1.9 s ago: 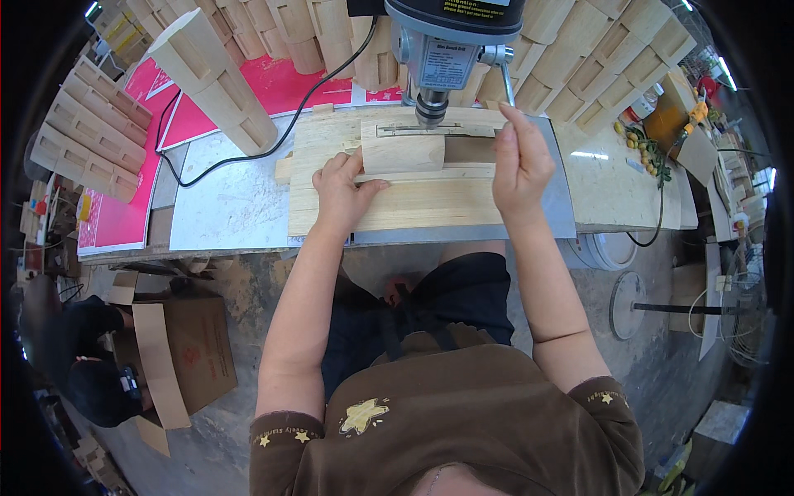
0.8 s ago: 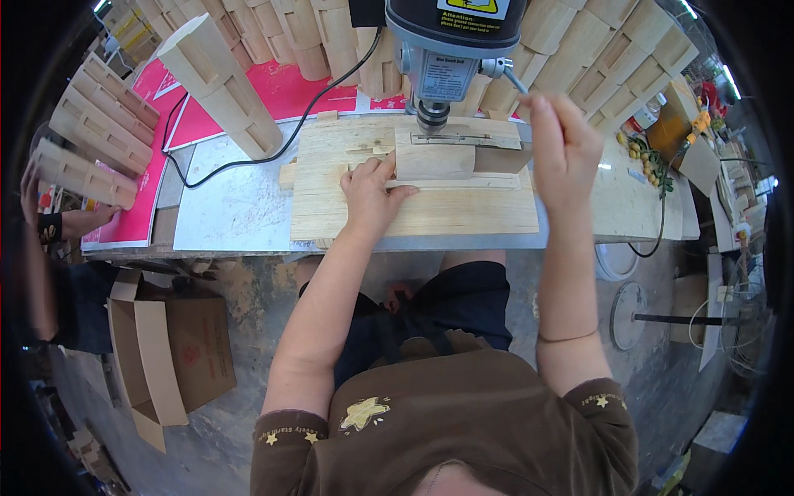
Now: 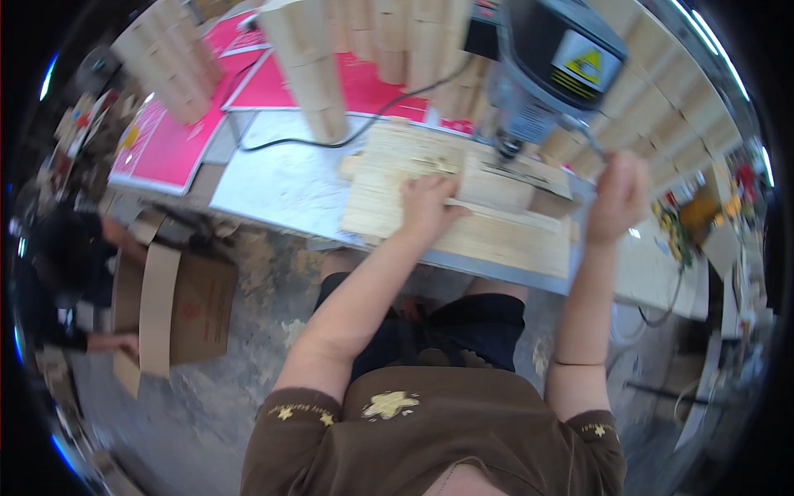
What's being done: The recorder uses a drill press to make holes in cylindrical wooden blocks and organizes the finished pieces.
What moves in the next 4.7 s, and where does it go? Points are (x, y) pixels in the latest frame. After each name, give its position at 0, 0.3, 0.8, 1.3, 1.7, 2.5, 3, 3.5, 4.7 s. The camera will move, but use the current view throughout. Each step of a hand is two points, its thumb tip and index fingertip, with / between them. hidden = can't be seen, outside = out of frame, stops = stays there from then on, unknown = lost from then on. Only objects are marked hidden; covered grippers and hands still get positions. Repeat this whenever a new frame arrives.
cylindrical wooden block: (496, 182) (498, 185) (470, 196) (257, 189) (259, 188) (189, 132) (198, 121) stops
cylindrical wooden block: (298, 30) (298, 30) (298, 30) (298, 30) (298, 30) (298, 30) (298, 30) (298, 30) (435, 223)
wooden jig with metal guide: (546, 203) (549, 207) (530, 221) (514, 245) (512, 240) (526, 258) (524, 258) (514, 248) (519, 241)
drill press lever with red knob: (597, 148) (629, 70) (621, 92) stops
left hand: (462, 213)/(458, 176) (478, 212)/(469, 175) (442, 217)/(433, 185) (268, 201)/(245, 179) (279, 205)/(241, 195) (206, 136)/(183, 143) (215, 126)/(188, 135) (319, 56)/(248, 37) (414, 245)/(447, 194)
right hand: (609, 151)/(600, 150) (623, 44)/(614, 50) (547, 223)/(549, 209) (543, 255)/(549, 241) (545, 254)/(551, 239) (559, 272)/(564, 258) (555, 274)/(564, 263) (548, 266)/(555, 252) (552, 243)/(553, 228)

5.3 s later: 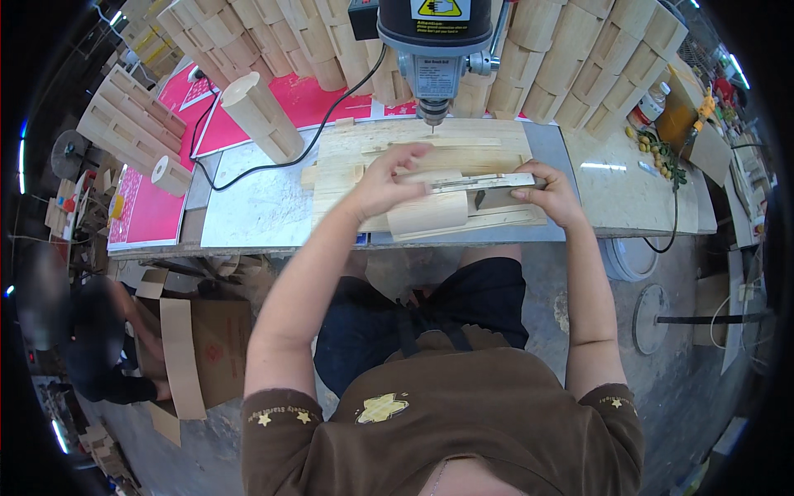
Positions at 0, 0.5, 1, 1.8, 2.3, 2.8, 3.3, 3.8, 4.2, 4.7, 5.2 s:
cylindrical wooden block: (428, 206) (442, 188) (419, 154) (418, 157) (424, 152) (455, 151) (443, 153) (451, 150) (451, 147) (447, 147) (329, 211)
wooden jig with metal guide: (489, 200) (497, 192) (474, 157) (478, 157) (480, 157) (512, 158) (500, 156) (499, 155) (507, 154) (508, 154) (469, 190)
drill press lever with red knob: (501, 29) (501, 29) (501, 29) (488, 58) (486, 96) outside (479, 59) (482, 95) outside (500, 3) (490, 18)
left hand: (421, 196)/(428, 156) (419, 215)/(401, 194) (402, 193)/(389, 162) (398, 192)/(389, 168) (404, 192)/(391, 157) (431, 189)/(418, 155) (424, 188)/(412, 162) (432, 188)/(417, 152) (434, 186)/(419, 149) (434, 179)/(419, 156) (316, 212)/(312, 221)
right hand: (512, 195)/(511, 179) (508, 189)/(517, 169) (481, 154)/(490, 130) (523, 59)/(531, 68) (500, 134)/(495, 124) outside (521, 77)/(520, 88) (509, 131)/(501, 128) outside (514, 146)/(513, 127) (504, 178)/(501, 158)

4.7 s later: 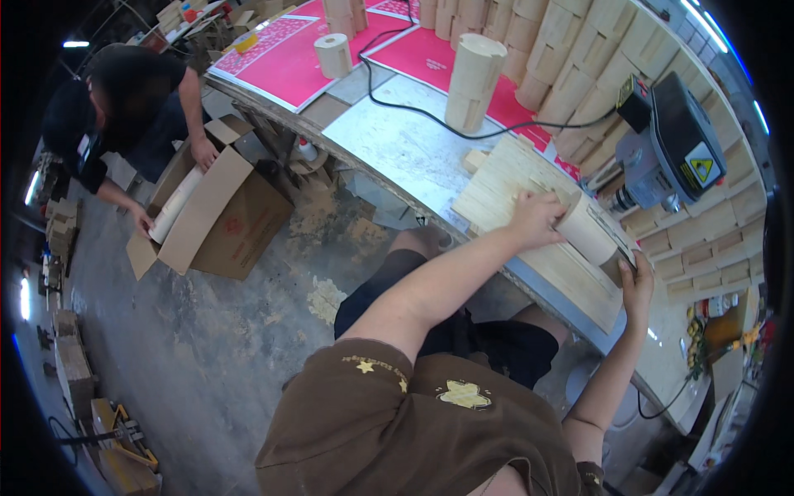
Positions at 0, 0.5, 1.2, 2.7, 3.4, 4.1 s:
cylindrical wooden block: (589, 228) (490, 204) (562, 254) (561, 215) (556, 218) (579, 227)
wooden jig with metal guide: (615, 265) (579, 270) (592, 284) (598, 251) (593, 253) (609, 256)
drill press lever with red knob: (716, 191) (709, 197) (709, 197) (687, 224) (679, 228) (675, 229)
left hand: (562, 242)/(565, 216) (482, 197)/(466, 199) (554, 230)/(535, 235) (531, 230)/(538, 205) (526, 234)/(536, 205) (551, 239)/(558, 216)
right hand: (624, 263)/(633, 250) (608, 281)/(616, 266) (598, 285)/(610, 272) (691, 232)/(688, 231) (679, 237)/(674, 238) (658, 250)/(656, 250)

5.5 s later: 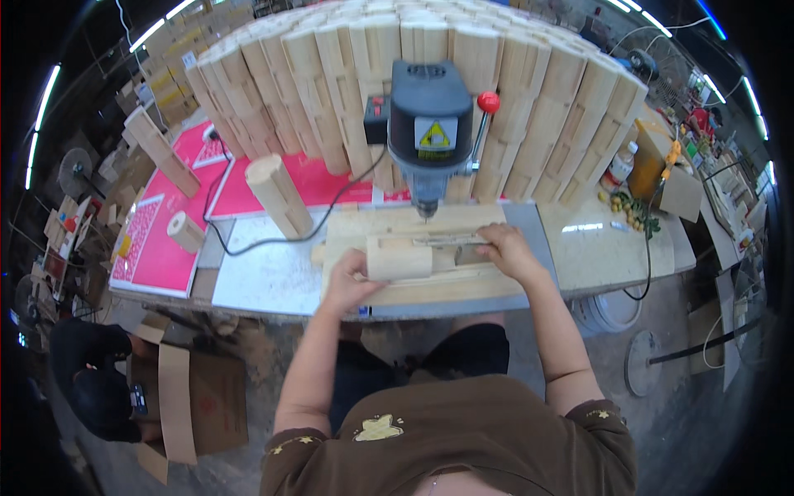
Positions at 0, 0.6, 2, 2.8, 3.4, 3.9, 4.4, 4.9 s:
cylindrical wooden block: (399, 257) (368, 284) (417, 243) (420, 243) (444, 239) stops
wooden jig with metal guide: (462, 257) (447, 276) (467, 243) (470, 243) (491, 239) (487, 239) (480, 241) (487, 240)
drill press lever with red knob: (483, 128) (483, 128) hidden (485, 196) (502, 101) (476, 180) (477, 198) (488, 116)
left hand: (388, 280)/(379, 265) (346, 268)/(346, 286) (399, 274)/(390, 245) (401, 275)/(390, 245) (422, 269)/(411, 241) (421, 271)/(411, 241) (420, 270)/(409, 244) (427, 264)/(413, 244)
right hand: (478, 252)/(478, 237) (476, 266)/(472, 250) (498, 171)/(506, 147) (487, 223)/(482, 217) (497, 89)/(501, 91) (507, 184)/(501, 189) (484, 226)/(480, 223) (489, 91)/(484, 103)

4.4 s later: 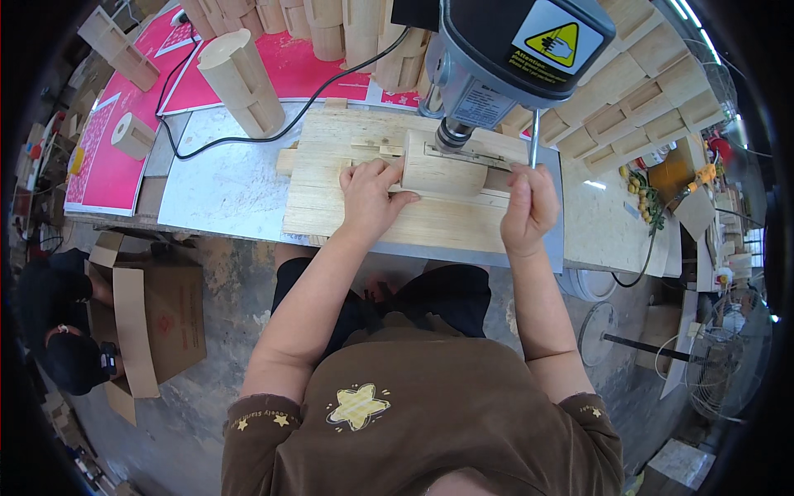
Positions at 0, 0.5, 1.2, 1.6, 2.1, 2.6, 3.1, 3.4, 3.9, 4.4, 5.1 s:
cylindrical wooden block: (444, 165) (445, 165) (299, 201) (172, 204) (105, 124) (110, 116) stops
cylindrical wooden block: (232, 67) (232, 67) (232, 67) (232, 67) (232, 67) (232, 67) (238, 66) (236, 65) (357, 210) (369, 207) (424, 209)
wooden jig with metal guide: (498, 181) (505, 181) (466, 219) (454, 217) (472, 230) (474, 235) (465, 229) (460, 224) (471, 211) (468, 218) (480, 219)
drill press lever with red knob: (533, 141) (593, 48) (590, 60) stops
left hand: (414, 197)/(408, 163) (424, 191)/(412, 163) (278, 198)/(266, 178) (166, 206)/(143, 188) (106, 128)/(91, 122) (113, 110)/(96, 102) (268, 81)/(214, 78) (251, 74)/(210, 69) (360, 193)/(358, 159) (379, 195)/(384, 171) (377, 201)/(370, 187)
right hand: (523, 175)/(519, 169) (586, 17)/(567, 26) (500, 223)/(501, 203) (495, 223)/(499, 203) (510, 243)/(515, 225) (510, 252)/(516, 236) (503, 246)/(508, 228) (497, 240)/(504, 221) (504, 214)/(506, 192) (501, 217)/(500, 195) (490, 222)/(500, 198)

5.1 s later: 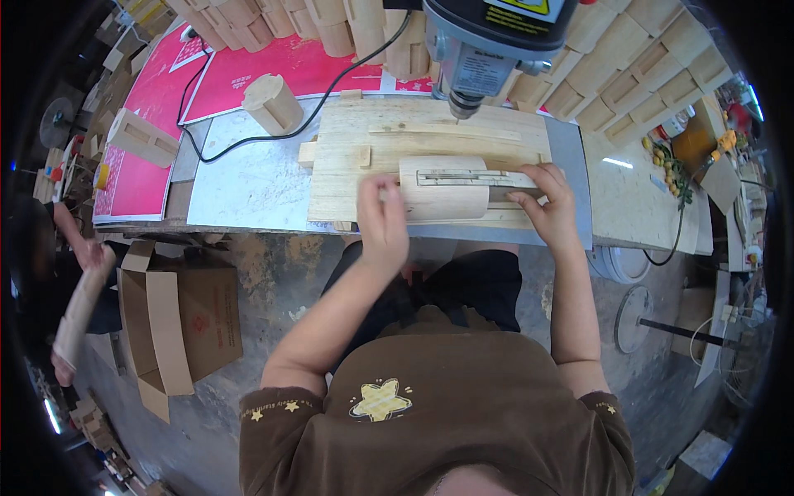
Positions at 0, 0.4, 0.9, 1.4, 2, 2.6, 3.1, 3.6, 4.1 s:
cylindrical wooden block: (443, 187) (444, 141) (432, 143) (432, 143) (431, 142) (458, 144) (460, 145) (448, 145) (430, 143)
wooden jig with metal guide: (501, 195) (501, 151) (493, 152) (500, 154) (495, 153) (520, 155) (520, 156) (500, 156) (490, 149)
drill press lever with red knob: (576, 15) (576, 15) (583, 16) (591, 17) (541, 103) (571, 17) (551, 99) (550, 97) (541, 7)
left hand: (396, 183)/(388, 171) (429, 179)/(402, 133) (411, 181)/(398, 146) (411, 179)/(400, 147) (408, 178)/(397, 153) (434, 175)/(419, 144) (436, 177)/(421, 147) (427, 179)/(412, 149) (420, 174)/(410, 156)
right hand: (512, 198)/(519, 172) (509, 152)/(518, 127) (513, 137)/(527, 105) outside (523, 140)/(523, 126) outside (553, 134)/(545, 134) (549, 118)/(548, 118) (546, 0)/(535, 19)

